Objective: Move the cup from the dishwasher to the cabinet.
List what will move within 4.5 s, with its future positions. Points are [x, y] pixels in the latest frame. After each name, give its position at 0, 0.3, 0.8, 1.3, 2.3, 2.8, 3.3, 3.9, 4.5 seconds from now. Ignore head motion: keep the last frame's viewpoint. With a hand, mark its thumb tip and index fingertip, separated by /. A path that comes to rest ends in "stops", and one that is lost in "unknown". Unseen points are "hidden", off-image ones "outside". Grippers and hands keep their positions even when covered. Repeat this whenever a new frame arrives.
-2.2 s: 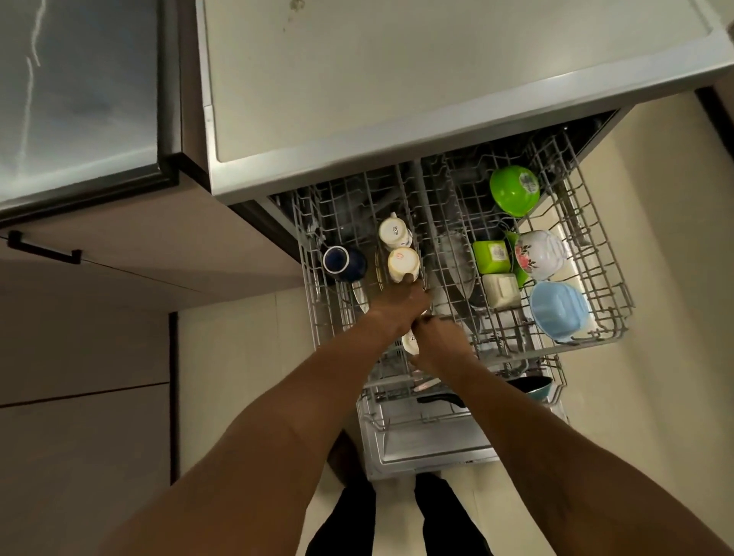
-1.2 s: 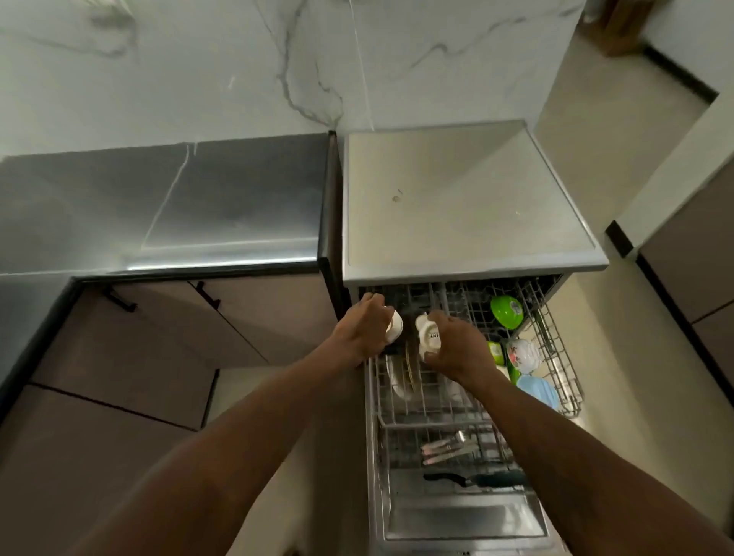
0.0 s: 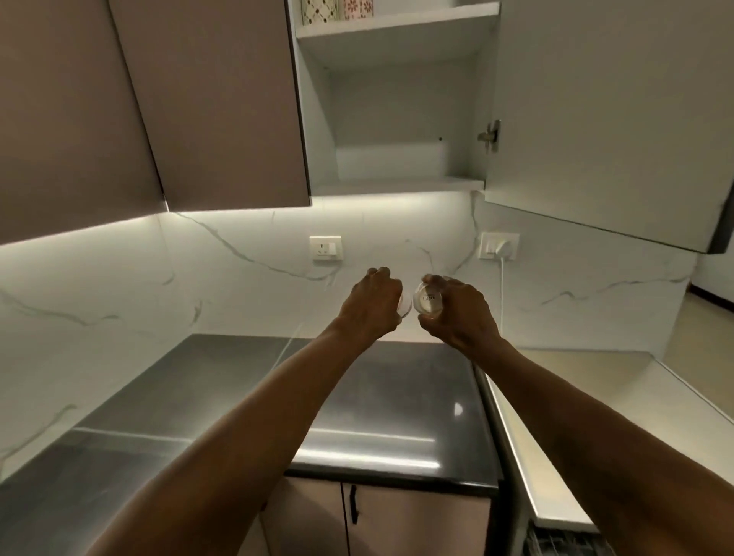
small white cup: [404, 302] [389, 209] [377, 88] outside [416, 7] hidden hidden hidden hidden
small white cup: [428, 300] [415, 208] [400, 91] outside outside [446, 1] hidden hidden hidden
left hand: [397, 313]/[391, 290] [388, 232]/[379, 208] [387, 108]/[379, 77] outside outside outside [437, 4]/outside [434, 13]/[438, 10] [428, 15]/[428, 13]
right hand: [422, 314]/[424, 275] [410, 236]/[421, 196] [400, 116]/[411, 78] outside [433, 4]/outside [445, 7]/outside outside [463, 2]/outside outside

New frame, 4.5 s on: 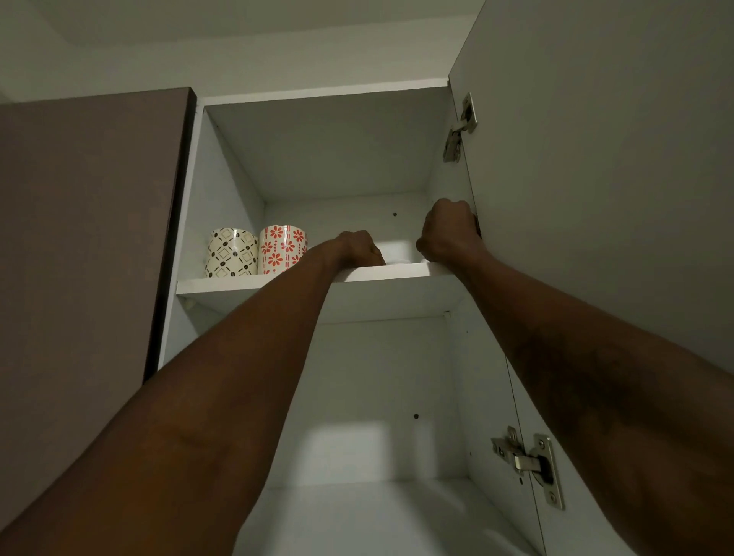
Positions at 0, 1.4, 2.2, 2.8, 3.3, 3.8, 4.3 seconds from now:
left hand: [380, 269]/[381, 267] outside unknown
right hand: [431, 245]/[432, 236] outside unknown

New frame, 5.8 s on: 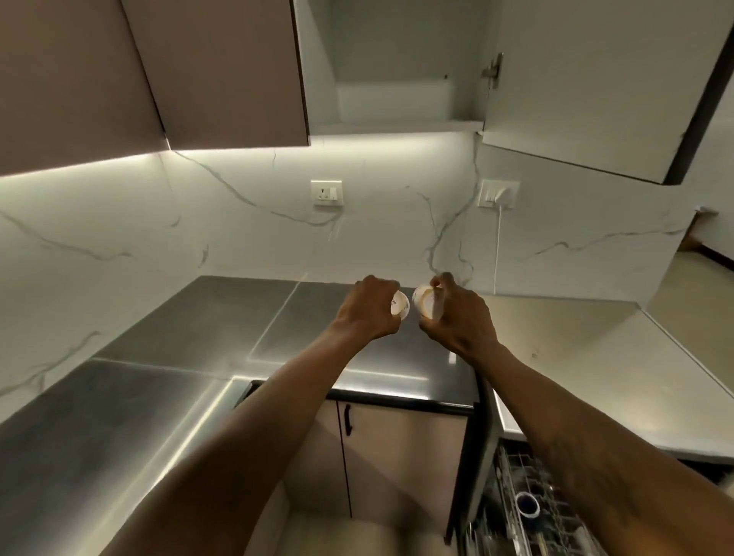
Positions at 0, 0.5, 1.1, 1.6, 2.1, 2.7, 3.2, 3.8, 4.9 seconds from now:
white cup with blue flower: [399, 304] [377, 155] outside outside outside outside outside outside hidden
white cup with gold trim: [427, 300] [405, 149] outside outside outside outside outside outside hidden
left hand: [393, 320]/[388, 307] [381, 162]/[371, 136] outside outside outside outside outside [407, 45]/[407, 10] [449, 256]/[449, 212]
right hand: [422, 321]/[434, 285] [398, 165]/[408, 125] [407, 2]/outside outside outside outside outside [445, 41]/[459, 10] [467, 265]/[477, 225]

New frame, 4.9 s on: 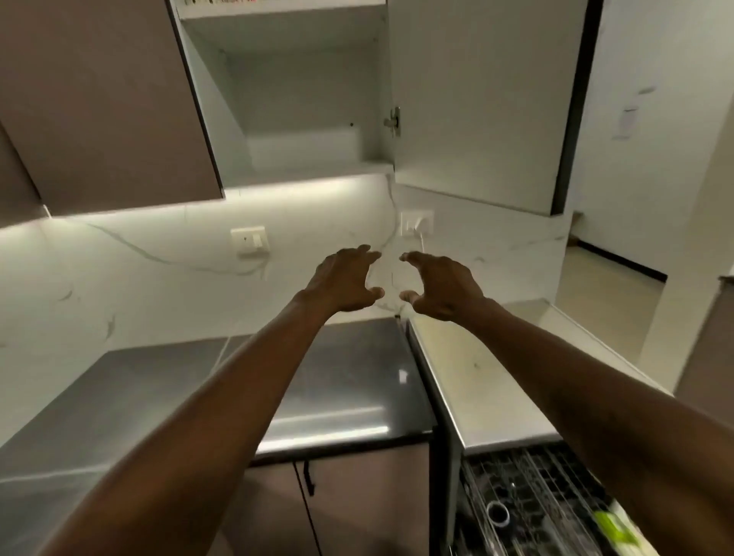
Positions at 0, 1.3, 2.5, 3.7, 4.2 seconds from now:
navy blue cup: [498, 516] [498, 516] [522, 525] [525, 494] [407, 439]
white bowl with red flowers: hidden [695, 521] [656, 526] [589, 482] [458, 427]
left hand: [385, 297]/[377, 254] outside/[553, 546] [522, 539]/[518, 510] [536, 521]/[515, 481] [409, 468]/[390, 420]
right hand: [403, 303]/[405, 262] outside/[605, 521] [627, 516]/[664, 522] [577, 506]/[589, 460] [438, 454]/[459, 393]

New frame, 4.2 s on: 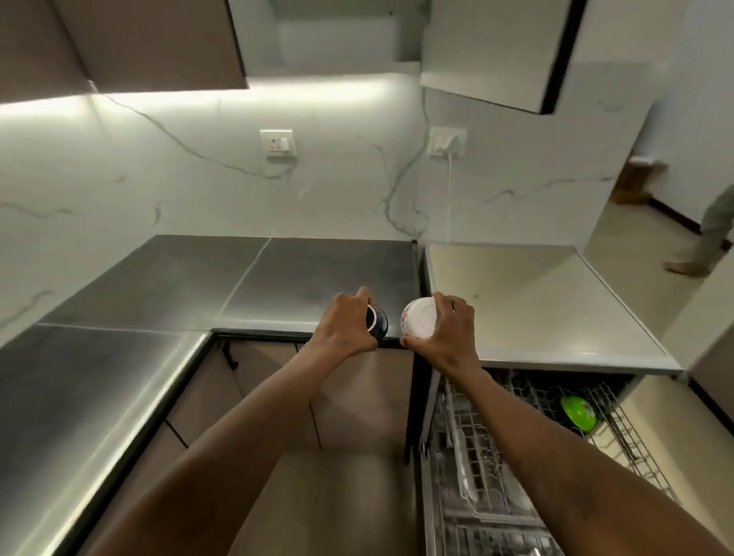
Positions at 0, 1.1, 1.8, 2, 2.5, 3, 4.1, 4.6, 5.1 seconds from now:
navy blue cup: [375, 322] [293, 93] [325, 22] [334, 17] outside outside outside outside outside
white bowl with red flowers: [420, 319] [335, 76] [378, 34] [387, 47] [395, 53] stops
left hand: [370, 342]/[363, 304] [299, 118]/[288, 70] [335, 48]/[321, 3] [342, 45]/[332, 1] outside outside outside outside outside
right hand: [399, 338]/[432, 295] [316, 96]/[350, 50] [355, 43]/[386, 25] [365, 55]/[393, 42] outside outside outside outside outside

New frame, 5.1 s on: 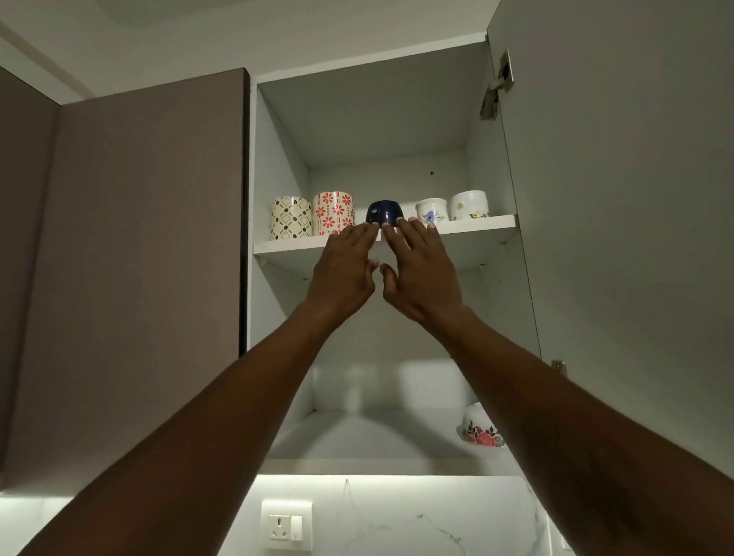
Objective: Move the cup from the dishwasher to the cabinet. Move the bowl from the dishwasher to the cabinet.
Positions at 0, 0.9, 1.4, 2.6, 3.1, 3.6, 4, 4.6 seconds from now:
left hand: [374, 262]/[373, 230] outside/[391, 501] unknown
right hand: [387, 271]/[392, 231] outside/[445, 540] unknown

